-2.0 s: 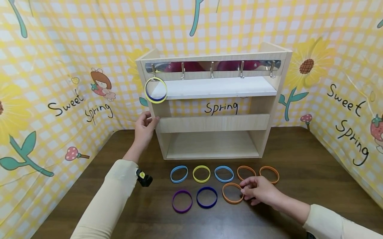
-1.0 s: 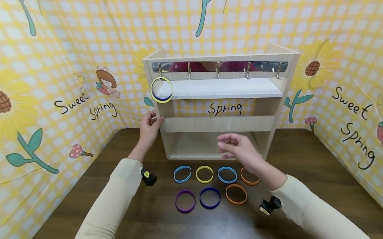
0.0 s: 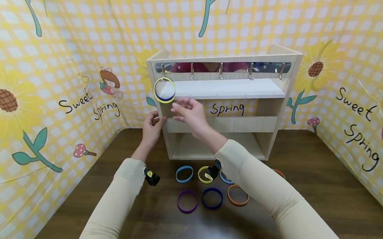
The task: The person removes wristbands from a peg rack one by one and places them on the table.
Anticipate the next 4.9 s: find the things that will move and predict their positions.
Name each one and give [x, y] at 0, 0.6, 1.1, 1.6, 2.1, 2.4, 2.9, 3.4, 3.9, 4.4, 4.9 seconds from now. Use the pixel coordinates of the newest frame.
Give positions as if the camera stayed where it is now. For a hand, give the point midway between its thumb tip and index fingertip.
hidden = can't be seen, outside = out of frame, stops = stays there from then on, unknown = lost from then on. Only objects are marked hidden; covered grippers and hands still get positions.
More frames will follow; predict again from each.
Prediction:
yellow wristband: [165, 90] [164, 90] [165, 89] [164, 83] [172, 103] [193, 126] [230, 151] [256, 166] [267, 185] [266, 199] [265, 198]
right hand: [169, 103] [166, 100] [167, 96] [167, 90] [178, 106] [195, 127] [230, 150] [256, 165] [267, 183] [267, 195] [265, 195]

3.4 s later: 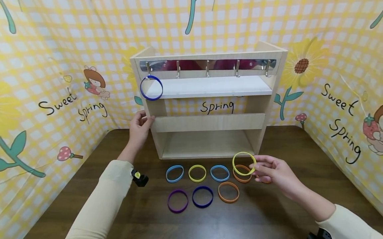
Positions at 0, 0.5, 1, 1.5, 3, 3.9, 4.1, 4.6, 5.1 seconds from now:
yellow wristband: [244, 163] [256, 182] [254, 196] [254, 195] [252, 198] stops
right hand: [245, 162] [256, 180] [256, 191] [254, 191] [247, 172] [206, 135] [194, 129] [169, 111] [157, 98]

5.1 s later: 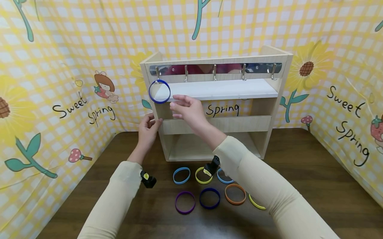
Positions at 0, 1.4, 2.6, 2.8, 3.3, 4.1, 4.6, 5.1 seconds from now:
dark blue wristband: [160, 92] [159, 92] [167, 96] [174, 101] [200, 115] [231, 138] [250, 157] [267, 172]
right hand: [166, 101] [160, 97] [171, 100] [178, 104] [202, 116] [233, 137] [251, 155] [268, 172]

